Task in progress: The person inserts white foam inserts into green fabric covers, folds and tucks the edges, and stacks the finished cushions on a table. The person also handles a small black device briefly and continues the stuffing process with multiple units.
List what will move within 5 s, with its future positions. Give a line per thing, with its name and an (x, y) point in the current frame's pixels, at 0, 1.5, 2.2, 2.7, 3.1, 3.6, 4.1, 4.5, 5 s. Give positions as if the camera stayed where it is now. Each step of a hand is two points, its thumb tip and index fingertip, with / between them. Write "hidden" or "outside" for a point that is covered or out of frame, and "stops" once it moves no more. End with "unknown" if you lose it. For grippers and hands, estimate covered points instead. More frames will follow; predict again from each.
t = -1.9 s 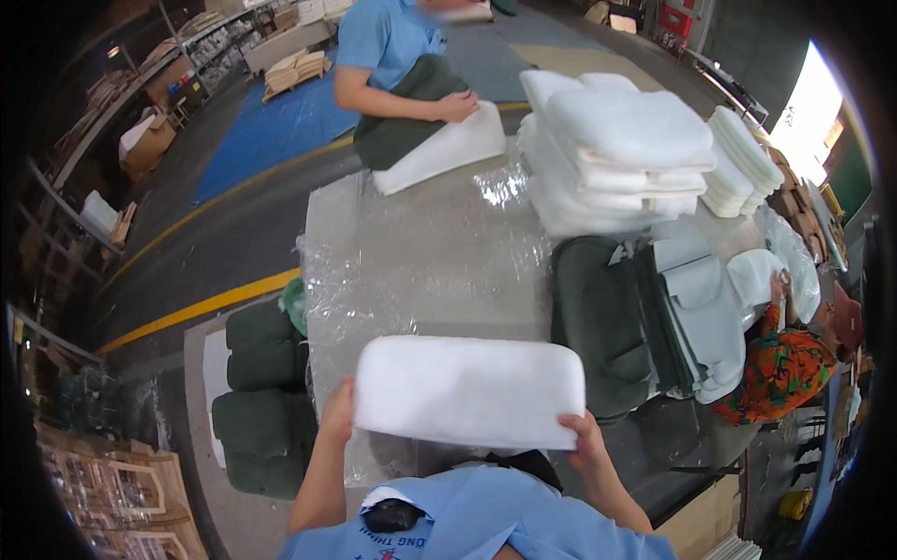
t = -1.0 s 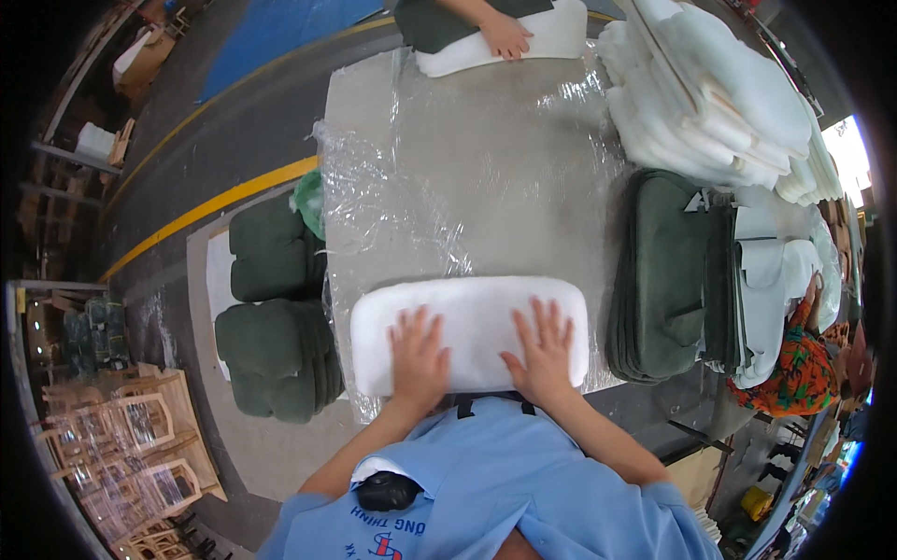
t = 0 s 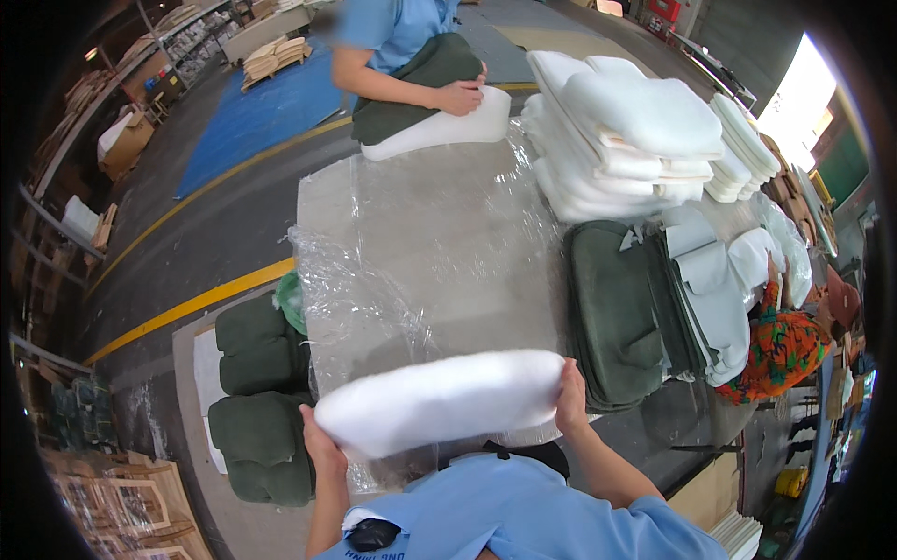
white foam insert: (440, 402) (464, 429) (455, 449) stops
green fabric cover: (615, 311) (606, 305) (529, 346) (556, 360) (577, 355) (550, 323) (509, 323) (506, 325) (508, 373)
left hand: (301, 406)/(326, 401) (442, 445)/(444, 423) (457, 468)/(459, 439) (469, 437)/(475, 393) (499, 398)/(507, 381) (474, 347)/(481, 333) (456, 347)/(438, 314) (427, 351)/(412, 365) (475, 388)/(475, 377)
right hand: (569, 360)/(546, 367) (588, 317)/(591, 303) (559, 387)/(548, 376) (641, 319)/(629, 309) (625, 281)/(611, 271) (626, 289)/(613, 272) (590, 302)/(592, 300) (590, 309)/(599, 300) (579, 347)/(575, 335)

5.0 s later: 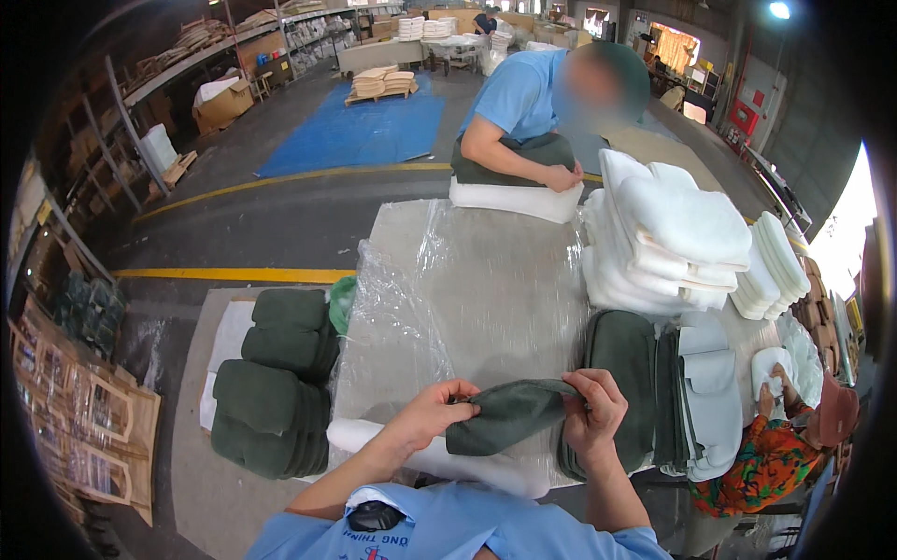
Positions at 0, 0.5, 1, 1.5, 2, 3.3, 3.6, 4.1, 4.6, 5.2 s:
white foam insert: (442, 461) (442, 461) (442, 461) (442, 461) (442, 461) (442, 461) (442, 461) (442, 461) (442, 461) (389, 432)
green fabric cover: (509, 414) (495, 395) (520, 382) (522, 355) (536, 383) (514, 372) (566, 388) (528, 425) (533, 445) (460, 421)
left hand: (479, 406)/(482, 401) (442, 362)/(457, 366) (456, 373)/(474, 358) (436, 350)/(476, 358) (509, 344)/(547, 355) (468, 354)/(507, 338) (476, 386)/(502, 373) (446, 401)/(458, 406) (418, 419)/(443, 427) (396, 437)/(409, 430)
right hand: (571, 392)/(569, 377) (550, 412)/(557, 408) (574, 358)/(572, 363) (581, 264)/(573, 269) (575, 223)/(574, 233) (582, 350)/(578, 338) (660, 379)/(663, 353) (461, 368)/(453, 379) (479, 396)/(478, 412) (399, 393)/(400, 399)

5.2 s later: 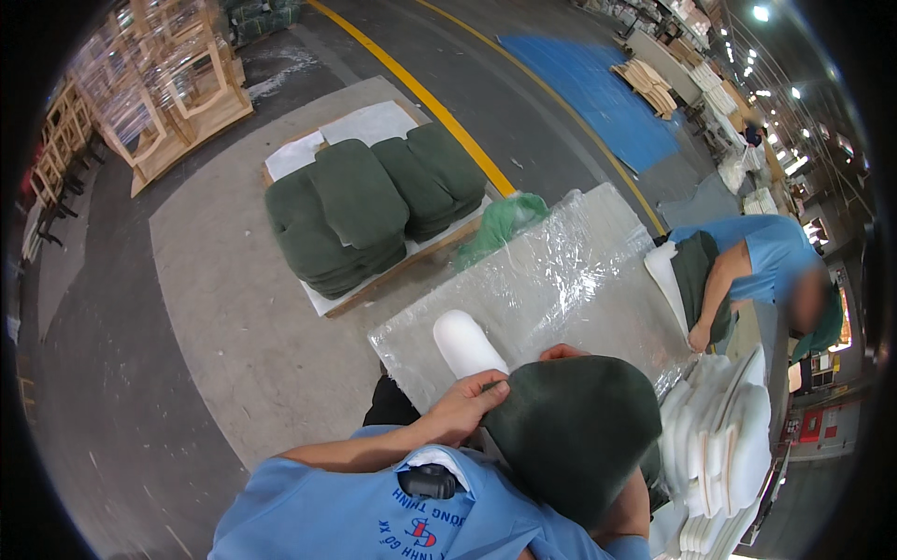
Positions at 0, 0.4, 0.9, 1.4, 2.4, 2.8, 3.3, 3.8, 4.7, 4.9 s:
white foam insert: (479, 364) (462, 330) (473, 369) (484, 405) (503, 391) (506, 389) (513, 393) (514, 382) (467, 392) (469, 393)
green fabric cover: (577, 431) (545, 392) (493, 375) (500, 393) (514, 385) (513, 379) (513, 384) (516, 373) (456, 352) (456, 353)
left hand: (507, 388)/(518, 389) (475, 345)/(484, 338) (433, 327)/(436, 320) (423, 352)/(442, 322) (455, 350)/(464, 340) (453, 350)/(463, 340) (461, 358)/(473, 346) (459, 345)/(470, 333) (480, 288)/(487, 277) (494, 268)/(500, 259)
right hand: (559, 363)/(550, 366) (517, 328)/(508, 331) (476, 315)/(473, 313) (560, 363)/(539, 372) (566, 479)/(580, 477) (538, 481)/(558, 482) (517, 477)/(543, 473) (519, 474)/(536, 471) (441, 439)/(451, 440) (439, 440)/(447, 441)

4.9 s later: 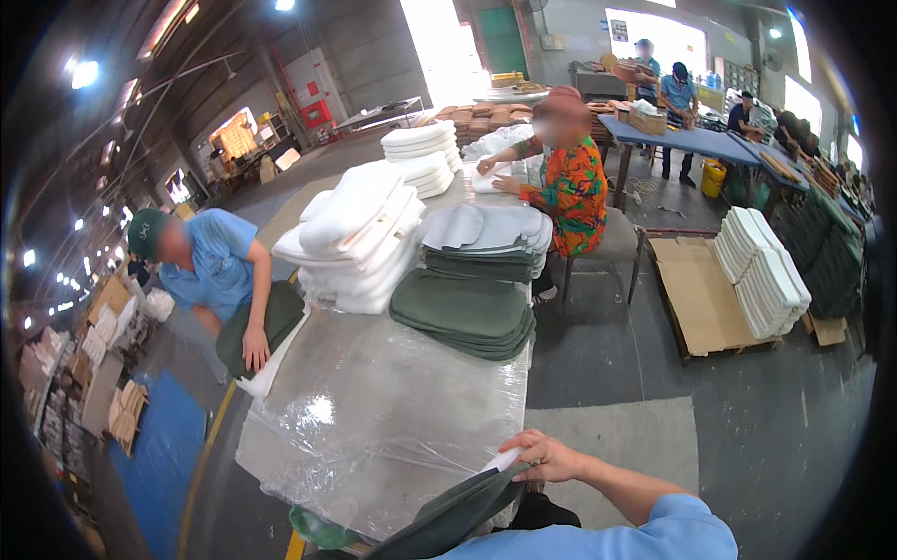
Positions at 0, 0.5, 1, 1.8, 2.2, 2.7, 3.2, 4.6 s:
white foam insert: (465, 490) (497, 469) (516, 474) (530, 455) stops
green fabric cover: (448, 515) (489, 502) (487, 514) (488, 514) (496, 524) (481, 526) (478, 524) (470, 525)
left hand: (368, 528)/(358, 526) (498, 510)/(492, 478) (514, 515)/(497, 506) (541, 478)/(541, 476) (557, 502)/(558, 464) (539, 504)/(525, 492) (535, 507)/(530, 503) (542, 503)/(507, 502)
right hand: (514, 481)/(511, 473) (516, 482)/(516, 468) (524, 489)/(498, 497) (524, 504)/(499, 504) (532, 484)/(528, 475) (536, 494)/(539, 491) (534, 502)/(523, 499) (533, 501)/(528, 501)

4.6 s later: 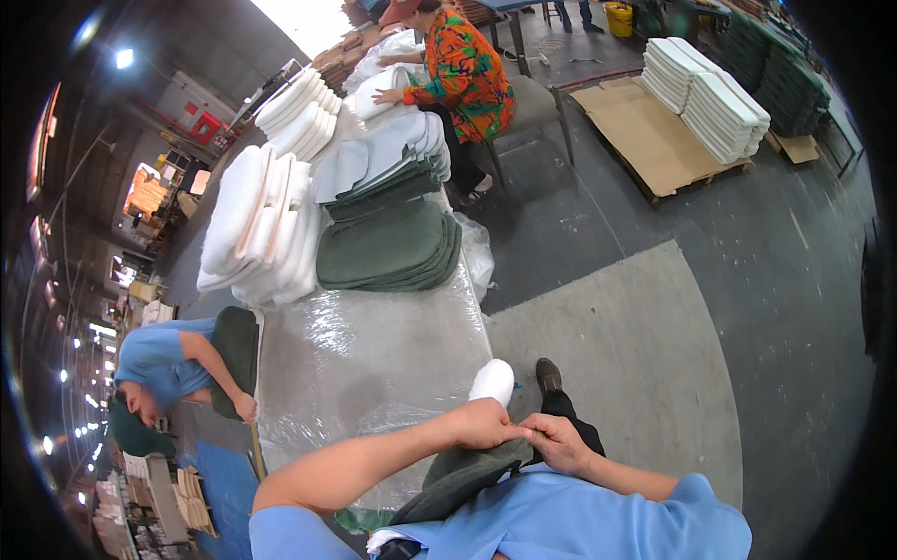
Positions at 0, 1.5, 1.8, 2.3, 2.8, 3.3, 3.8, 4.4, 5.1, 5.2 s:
white foam insert: (488, 391) (488, 391) (491, 378) (490, 367) (445, 417) (453, 423) (459, 428) (478, 422) (479, 407) (480, 406)
green fabric cover: (462, 480) (443, 479) (441, 470) (465, 439) (477, 428) (493, 410) (495, 422) (517, 418) (513, 411) (512, 411)
left hand: (528, 434)/(493, 443) (515, 436)/(486, 443) (505, 414)/(493, 412) (500, 379)/(501, 373) (511, 361)/(509, 370) (514, 360)/(508, 370) (512, 365)/(502, 379) (521, 363)/(519, 370) (490, 392)/(492, 400) (473, 420)/(477, 428)
right hand: (520, 432)/(517, 433) (502, 437)/(504, 434) (505, 426)/(508, 415) (503, 393)/(497, 380) (516, 363)/(510, 370) (512, 361)/(506, 367) (514, 370)/(508, 372) (528, 365)/(528, 387) (513, 360)/(511, 374) (511, 359)/(507, 372)

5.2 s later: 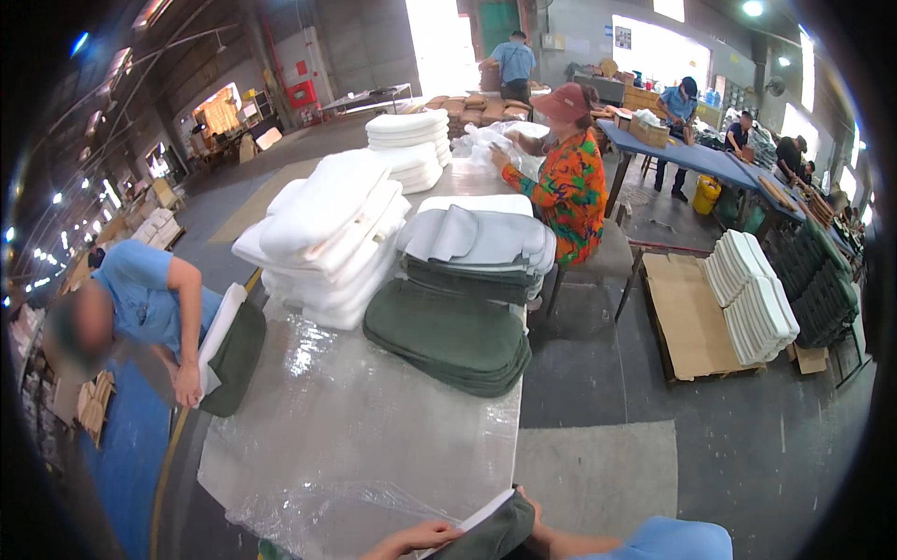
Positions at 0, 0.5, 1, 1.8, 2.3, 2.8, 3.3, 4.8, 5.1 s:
white foam insert: (469, 524) (457, 552) outside outside outside outside (447, 551) (433, 554) outside
green fabric cover: (491, 535) outside outside outside outside outside outside outside outside
left hand: (457, 533)/(453, 541) outside outside outside outside outside outside outside outside
right hand: (505, 488)/(494, 497) (518, 504)/(512, 517) (465, 508)/(466, 509) outside outside outside outside outside outside

